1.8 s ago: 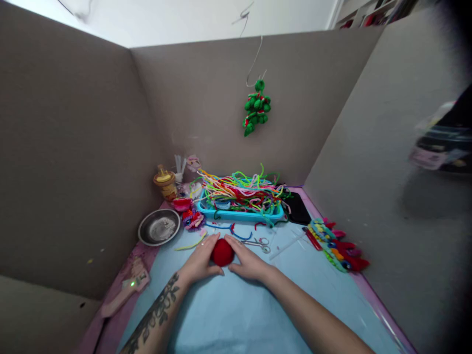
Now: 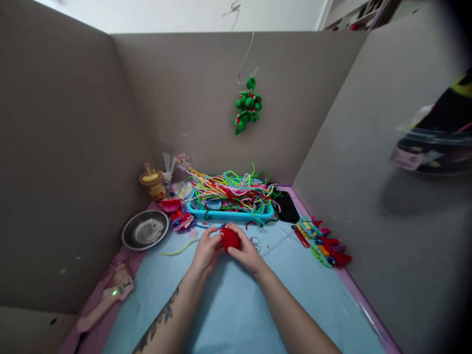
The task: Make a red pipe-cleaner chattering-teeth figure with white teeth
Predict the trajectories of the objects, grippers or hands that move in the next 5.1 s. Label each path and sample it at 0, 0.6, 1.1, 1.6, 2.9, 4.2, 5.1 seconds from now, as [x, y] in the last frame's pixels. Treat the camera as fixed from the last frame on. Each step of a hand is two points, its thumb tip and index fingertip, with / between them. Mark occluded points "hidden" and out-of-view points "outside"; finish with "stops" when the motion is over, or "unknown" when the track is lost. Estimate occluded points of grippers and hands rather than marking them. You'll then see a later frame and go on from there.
red pipe-cleaner dome: [229, 239] [225, 233] [224, 233] [224, 232] [223, 230] [225, 237] [224, 241]
left hand: [224, 234]/[218, 227] [220, 235]/[219, 229] [221, 238]/[221, 231] [222, 238]/[222, 232] [225, 243]/[227, 238] [227, 243]/[222, 237] [220, 236]/[213, 236]
right hand: [228, 248]/[229, 227] [232, 241]/[230, 242] [233, 242]/[231, 245] [233, 243]/[231, 244] [232, 242]/[231, 245] [234, 240]/[232, 244] [229, 251]/[225, 240]

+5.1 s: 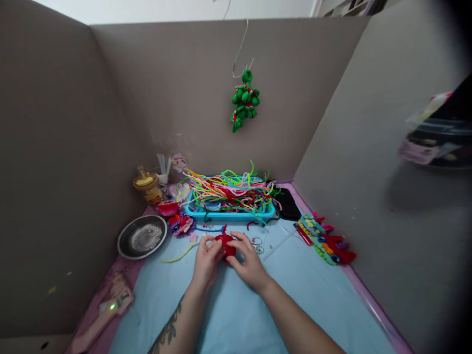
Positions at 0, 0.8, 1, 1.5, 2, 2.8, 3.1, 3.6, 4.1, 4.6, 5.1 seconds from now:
red pipe-cleaner dome: [226, 245] [228, 252] [230, 255] [230, 264] [228, 258] [227, 257] [226, 256] [225, 253] [226, 255] stops
left hand: [221, 240]/[213, 240] [229, 249]/[223, 238] [229, 252]/[225, 240] [231, 262]/[226, 249] [226, 259]/[226, 254] [229, 261]/[228, 258] [229, 261]/[229, 260] [228, 262]/[228, 261] [220, 259]/[224, 258] [221, 260]/[224, 260] [222, 258]/[227, 256]
right hand: [231, 256]/[226, 245] [235, 248]/[227, 244] [234, 249]/[230, 244] [234, 261]/[237, 263] [234, 256]/[234, 260] [232, 257]/[231, 262] [232, 257]/[231, 263] [231, 261]/[229, 266] [231, 259]/[232, 261] [233, 259]/[232, 265] [233, 259]/[235, 266]

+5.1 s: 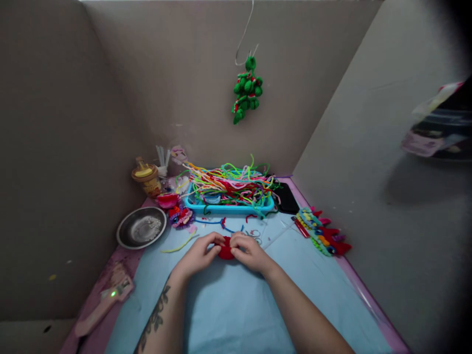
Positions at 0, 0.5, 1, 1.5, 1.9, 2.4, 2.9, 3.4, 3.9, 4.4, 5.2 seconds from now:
red pipe-cleaner dome: [226, 249] [223, 227] [233, 234] [230, 237] [221, 236] [217, 248] [219, 245] [217, 246] stops
left hand: [221, 249]/[226, 246] [219, 234]/[222, 232] [224, 237]/[229, 237] [221, 232]/[226, 231] [211, 228]/[217, 231] [215, 267]/[221, 233] [214, 260]/[219, 227] [201, 230]/[199, 217] [222, 256]/[215, 223] [209, 256]/[216, 225] [214, 236]/[208, 218]
right hand: [232, 249]/[233, 256] [233, 249]/[237, 216] [231, 247]/[233, 220] [229, 250]/[230, 221] [232, 242]/[228, 224] [235, 242]/[229, 228] [236, 241]/[232, 230] [235, 243]/[231, 230] [233, 245]/[229, 235] [235, 241]/[232, 232] [233, 257]/[215, 235]

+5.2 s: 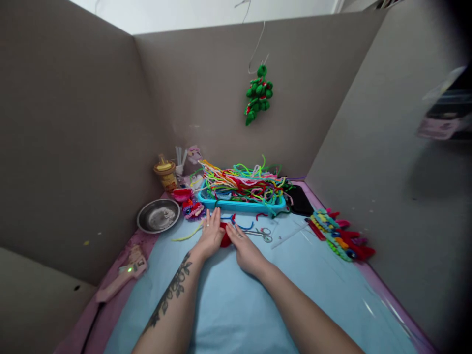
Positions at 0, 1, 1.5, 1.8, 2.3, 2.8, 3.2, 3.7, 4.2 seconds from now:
left hand: [223, 227]/[219, 210] [234, 248]/[228, 217] [235, 246]/[230, 221] [233, 247]/[230, 220] [230, 244]/[228, 214] [226, 230]/[229, 219] [223, 223]/[227, 218] stops
right hand: [241, 250]/[225, 226] [242, 244]/[232, 222] [239, 246]/[231, 226] [239, 245]/[231, 226] [265, 207]/[263, 202] [239, 184]/[236, 180] [248, 156]/[243, 156] [252, 172]/[250, 171] [253, 176]/[248, 174]

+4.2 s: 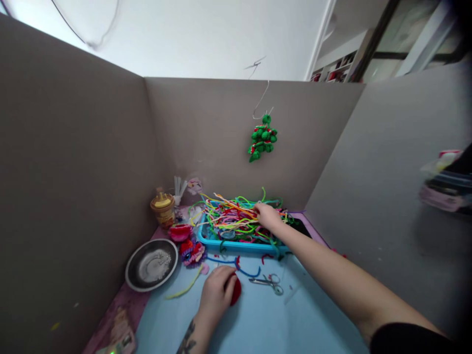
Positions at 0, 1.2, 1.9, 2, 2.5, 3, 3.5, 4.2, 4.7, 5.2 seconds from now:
cream pipe cleaner: hidden [250, 233] [238, 238] [222, 239] [205, 242] [225, 272] [262, 328] [243, 294] [243, 307] [243, 310]
cream pipe cleaner: hidden hidden [232, 209] [211, 211] [199, 236] [217, 260] outside [169, 286] [168, 298] [168, 311]
left hand: [233, 277]/[238, 272] [258, 236]/[253, 235] [233, 221]/[227, 224] [219, 215]/[213, 216] [202, 244]/[200, 245] [222, 275]/[217, 269] outside/[240, 334] [177, 290]/[172, 281] [198, 293]/[193, 280] [236, 318]/[240, 314]
right hand: [259, 213]/[254, 211] [265, 237]/[259, 232] [260, 227]/[261, 230] [259, 226]/[261, 229] [246, 210]/[248, 207] [272, 228]/[268, 223] [286, 293]/[280, 292] [286, 275]/[280, 282] [280, 281]/[274, 289] [280, 289]/[276, 289]

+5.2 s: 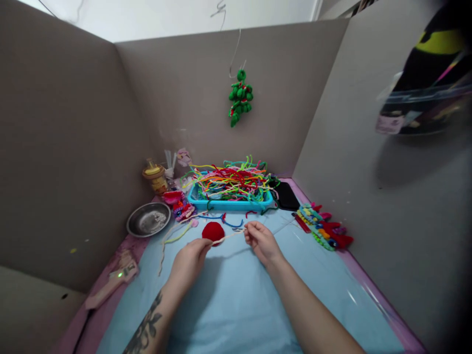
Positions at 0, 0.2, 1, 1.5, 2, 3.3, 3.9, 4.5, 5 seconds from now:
cream pipe cleaner: [215, 243] [210, 241] [189, 242] [179, 249] hidden [193, 258] [193, 257] stops
clear glue stick: [282, 228] [282, 228] [271, 237] [241, 221] [225, 224] [229, 226] [225, 225] [230, 225] [230, 227]
left hand: [209, 247]/[214, 247] [205, 244]/[210, 243] [232, 233]/[239, 234] [223, 229]/[229, 226] [228, 231]/[231, 232] [233, 235]/[236, 238] [234, 233]/[235, 240] [234, 236]/[237, 238] [234, 238]/[239, 237]
right hand: [246, 226]/[246, 229] [241, 230]/[241, 229] [275, 237]/[268, 234] [254, 224]/[250, 226] [237, 233]/[234, 230] [237, 234]/[234, 232] [239, 235]/[234, 236] [237, 232]/[238, 232] [238, 232]/[241, 232]

